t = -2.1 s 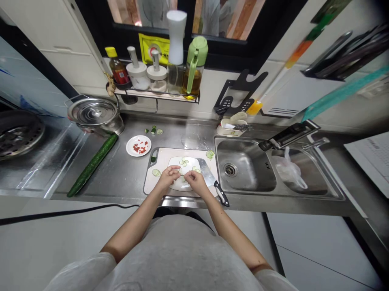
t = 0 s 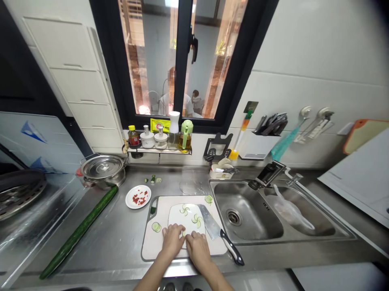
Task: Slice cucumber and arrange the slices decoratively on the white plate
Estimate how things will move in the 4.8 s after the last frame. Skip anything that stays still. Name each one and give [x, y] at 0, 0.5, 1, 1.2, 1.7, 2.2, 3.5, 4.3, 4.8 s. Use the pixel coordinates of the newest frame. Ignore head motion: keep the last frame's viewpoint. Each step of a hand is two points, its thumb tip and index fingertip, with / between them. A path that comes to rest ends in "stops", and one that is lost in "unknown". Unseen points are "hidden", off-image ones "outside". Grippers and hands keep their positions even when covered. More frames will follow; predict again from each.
thin cucumber slice: [156, 227] [156, 227] [157, 227] [157, 226] [158, 226] [157, 221] [180, 218] [181, 219] [183, 215]
left hand: [182, 235]/[185, 230] [154, 227]/[155, 222] [154, 227]/[156, 222] [154, 227]/[156, 224] [155, 225]/[157, 226] [158, 217]/[156, 219] [178, 214]/[177, 217] [182, 218]/[179, 211] [183, 216]/[180, 210]
right hand: [190, 238]/[186, 239] [193, 233]/[189, 230] [194, 231]/[190, 232] [194, 228]/[190, 230] [196, 222]/[191, 223] [190, 222]/[186, 220] [183, 214]/[180, 217] [183, 220]/[183, 222] [182, 217]/[184, 219]

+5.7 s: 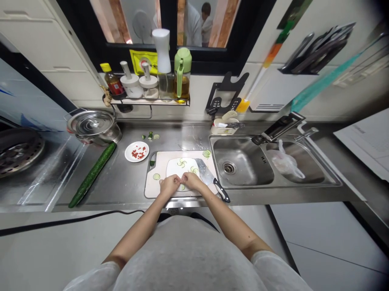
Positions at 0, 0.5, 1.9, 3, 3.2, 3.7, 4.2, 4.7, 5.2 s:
thin cucumber slice: [156, 176] [156, 176] [156, 176] [156, 175] [156, 175] [156, 176] [168, 175] [173, 176] [174, 171]
left hand: [179, 181]/[180, 181] [179, 182]/[181, 183] [171, 177]/[172, 176] [155, 176]/[153, 175] [155, 177]/[154, 175] [154, 177]/[155, 176] [169, 175]/[166, 172] [175, 179]/[172, 174] [172, 169]/[172, 171]
right hand: [182, 181]/[183, 181] [185, 180]/[183, 182] [190, 183]/[187, 183] [204, 177]/[201, 175] [203, 177]/[200, 175] [201, 178]/[198, 176] [181, 173]/[179, 170] [177, 177]/[176, 179] [179, 171]/[178, 173]

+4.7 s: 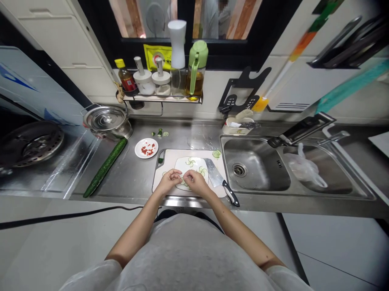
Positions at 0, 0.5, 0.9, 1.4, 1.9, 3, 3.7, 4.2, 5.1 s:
thin cucumber slice: [164, 174] [164, 174] [164, 174] [164, 174] [164, 174] [164, 174] [164, 174] [165, 174] [187, 188]
left hand: [183, 179]/[181, 174] [181, 168]/[180, 170] [182, 170]/[180, 165] [179, 171]/[180, 164] [178, 171]/[180, 167] [177, 170]/[180, 167] [157, 172]/[157, 168] [163, 176]/[162, 173] [185, 188]/[184, 184]
right hand: [185, 177]/[184, 179] [188, 171]/[187, 173] [185, 170]/[184, 173] [183, 171]/[182, 173] [182, 169]/[182, 171] [182, 174]/[182, 173] [211, 164]/[210, 163] [216, 172]/[214, 171] [193, 189]/[191, 188]

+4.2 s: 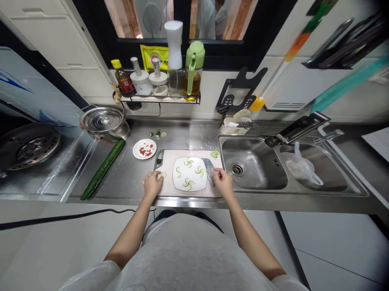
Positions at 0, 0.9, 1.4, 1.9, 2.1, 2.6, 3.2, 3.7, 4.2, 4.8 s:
thin cucumber slice: [163, 175] [186, 188] [189, 193] [189, 190] [189, 188] [189, 188] [188, 181] [187, 182] [182, 180] [179, 173]
left hand: [161, 177]/[160, 173] [184, 189]/[183, 185] [189, 190]/[187, 190] [189, 189]/[187, 185] [190, 188]/[187, 182] [188, 185]/[190, 184] [190, 182]/[188, 175] [187, 181]/[184, 178] [182, 180]/[181, 175] [176, 173]/[175, 172]
right hand: [215, 172]/[213, 171] [191, 190]/[190, 188] [192, 192]/[192, 194] [191, 190]/[191, 193] [192, 188]/[191, 191] [191, 186]/[189, 188] [191, 184]/[190, 187] [189, 182]/[190, 185] [184, 180]/[186, 183] [180, 171]/[182, 172]

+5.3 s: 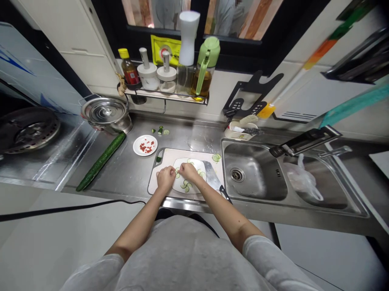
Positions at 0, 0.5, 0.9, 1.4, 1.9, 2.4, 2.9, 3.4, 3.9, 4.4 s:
left hand: [174, 172]/[175, 171] [175, 170]/[174, 170] [177, 170]/[175, 170] [165, 168]/[164, 168] [158, 175]/[157, 174] [144, 160]/[143, 160] [137, 147]/[138, 145] [144, 147]/[144, 147] [145, 147]/[145, 146] [147, 142]/[147, 144]
right hand: [179, 171]/[181, 171] [181, 170]/[183, 171] [183, 171]/[184, 171] [207, 163]/[206, 165] [219, 183]/[217, 184] [217, 182]/[215, 183] [212, 178]/[212, 179] [209, 177]/[209, 178] [207, 175]/[207, 177] [204, 174]/[204, 176]

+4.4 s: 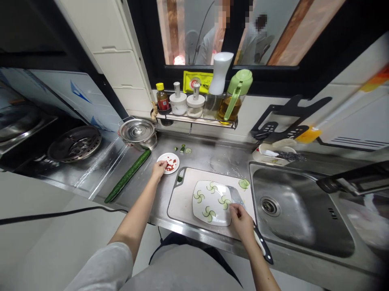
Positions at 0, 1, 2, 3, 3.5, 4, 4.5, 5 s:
small red chili piece: [167, 163] [211, 182] [211, 187] stops
small red chili piece: hidden hidden hidden hidden hidden hidden [166, 165] [185, 170]
left hand: [169, 161]/[169, 163] [211, 181]/[209, 185] [210, 186]/[209, 185] [208, 186]/[208, 186] [198, 184]/[197, 182] [167, 165]/[169, 164] [167, 165]/[167, 167] [183, 171]/[184, 171]
right hand: [230, 206]/[229, 207] [212, 184]/[210, 183] [214, 186]/[214, 189] [220, 184]/[218, 185] [227, 197]/[225, 199] [231, 204]/[229, 205] stops

